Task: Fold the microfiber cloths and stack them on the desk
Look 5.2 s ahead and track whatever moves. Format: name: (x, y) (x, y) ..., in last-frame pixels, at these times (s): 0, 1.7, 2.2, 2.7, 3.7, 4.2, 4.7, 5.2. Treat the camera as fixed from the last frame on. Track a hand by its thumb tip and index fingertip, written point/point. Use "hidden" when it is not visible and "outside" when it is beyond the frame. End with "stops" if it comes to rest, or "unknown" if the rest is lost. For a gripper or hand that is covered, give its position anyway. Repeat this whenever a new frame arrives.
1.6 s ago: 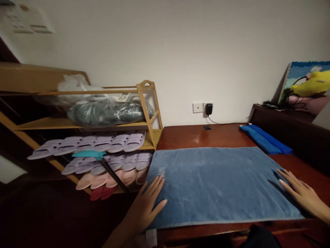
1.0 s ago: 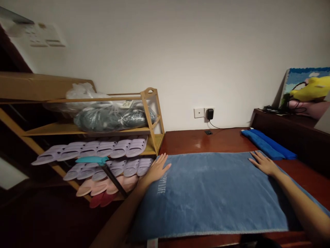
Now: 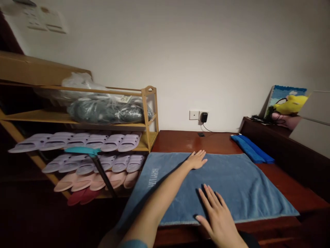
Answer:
grey-blue HAPPY LIFE towel: (206, 182) (203, 182) (208, 179) (213, 177) (206, 176) (203, 168) (194, 161) (194, 198)
left hand: (206, 160)/(206, 153) (204, 154)/(203, 153) (202, 147)/(202, 147) (197, 145)/(198, 144) (175, 133)/(176, 132) (164, 121)/(164, 125) (137, 107)/(138, 118) (96, 115)/(107, 137)

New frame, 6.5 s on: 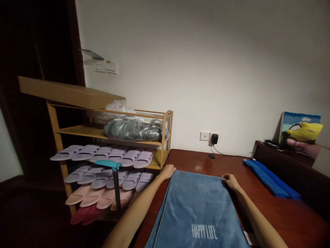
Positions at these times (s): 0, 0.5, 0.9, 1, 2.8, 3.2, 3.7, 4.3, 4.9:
left hand: (178, 169)/(174, 173) (178, 168)/(175, 173) (180, 173)/(181, 168) (180, 178)/(182, 171) outside/(166, 245) outside (151, 245)/(161, 244) (149, 241)/(157, 242) (186, 214)/(188, 196)
right hand: (221, 179)/(222, 180) (223, 179)/(223, 180) (229, 190)/(229, 189) (234, 218)/(232, 217) unknown

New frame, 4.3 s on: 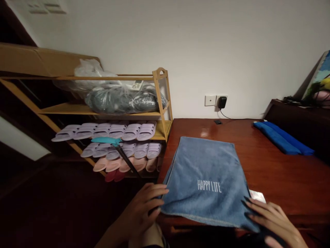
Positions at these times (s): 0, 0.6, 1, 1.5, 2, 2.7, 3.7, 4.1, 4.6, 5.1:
grey-blue HAPPY LIFE towel: (207, 176) (208, 172) (208, 172) (208, 172) (206, 170) (201, 160) (196, 135) (195, 135) stops
left hand: (160, 204)/(167, 203) (194, 177)/(195, 161) (195, 160)/(193, 149) (195, 182)/(195, 164) (194, 198)/(199, 174) (198, 185)/(195, 166) (193, 150)/(190, 141) (193, 148)/(189, 140) (191, 142)/(186, 136) (186, 137)/(181, 132)
right hand: (256, 229)/(245, 207) (224, 164)/(225, 151) (214, 198)/(211, 174) (219, 175)/(220, 158) (219, 192)/(218, 169) (211, 183)/(221, 165) (202, 148)/(206, 140) (201, 147)/(206, 139) (202, 140)/(205, 135) (204, 138)/(208, 132)

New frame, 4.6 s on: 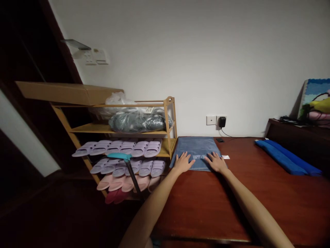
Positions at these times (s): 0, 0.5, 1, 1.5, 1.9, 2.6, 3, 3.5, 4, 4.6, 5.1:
bright blue stained microfiber cloth: (279, 157) (279, 157) (276, 154) (279, 165) (270, 197) (234, 203) (221, 211) (219, 206) (213, 186) (214, 196) (207, 197)
left hand: (194, 159)/(190, 153) (190, 154)/(186, 149) (190, 154)/(186, 148) (191, 153)/(190, 148) (234, 189)/(239, 179) (208, 215)/(223, 204) (183, 214)/(196, 206) (178, 206)/(192, 198) (188, 184)/(193, 178) (201, 213)/(204, 202) (200, 233)/(201, 226)
right hand: (205, 157)/(209, 152) (207, 155)/(211, 150) (273, 164)/(280, 158) (271, 184)/(276, 173) (249, 232)/(247, 203) (266, 216)/(256, 197) (258, 229)/(249, 210) (258, 211)/(254, 195) (242, 183)/(240, 179) (220, 157)/(219, 155) (205, 157)/(207, 158)

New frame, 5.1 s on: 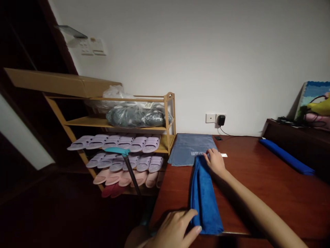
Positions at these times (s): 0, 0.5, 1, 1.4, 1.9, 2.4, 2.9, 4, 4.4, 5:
bright blue stained microfiber cloth: (205, 193) (203, 197) (203, 196) (205, 195) (216, 193) (217, 192) (227, 192) (230, 193) (229, 192) (235, 194)
left hand: (197, 228)/(199, 221) (184, 171)/(187, 168) (192, 175)/(196, 169) (197, 181)/(199, 171) (197, 181)/(199, 170) (209, 193)/(208, 175) (211, 196)/(208, 178) (211, 196)/(209, 178) (210, 196)/(209, 178) (207, 198)/(207, 179)
right hand: (204, 155)/(205, 156) (188, 173)/(191, 173) (197, 171)/(198, 171) (205, 172)/(207, 174) (233, 178)/(234, 180) (230, 182)/(225, 172) (253, 185)/(245, 175) (246, 164)/(245, 157) (239, 174)/(240, 166) (257, 177)/(256, 169)

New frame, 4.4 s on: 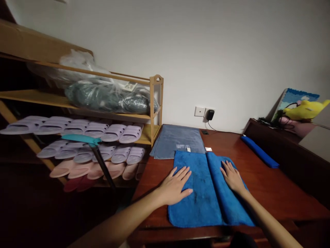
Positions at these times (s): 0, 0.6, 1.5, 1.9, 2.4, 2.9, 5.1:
bright blue stained microfiber cloth: (210, 187) (216, 188) (228, 192) (226, 193) (224, 188) (224, 188) (209, 194)
left hand: (193, 192)/(194, 173) (189, 194)/(191, 175) (183, 198)/(187, 178) (186, 155)/(187, 150) (195, 150)/(193, 145) (193, 150)/(193, 148) (153, 155)/(153, 157)
right hand: (221, 169)/(222, 161) (236, 172)/(236, 164) (263, 178)/(262, 170) (257, 179)/(258, 171) unknown

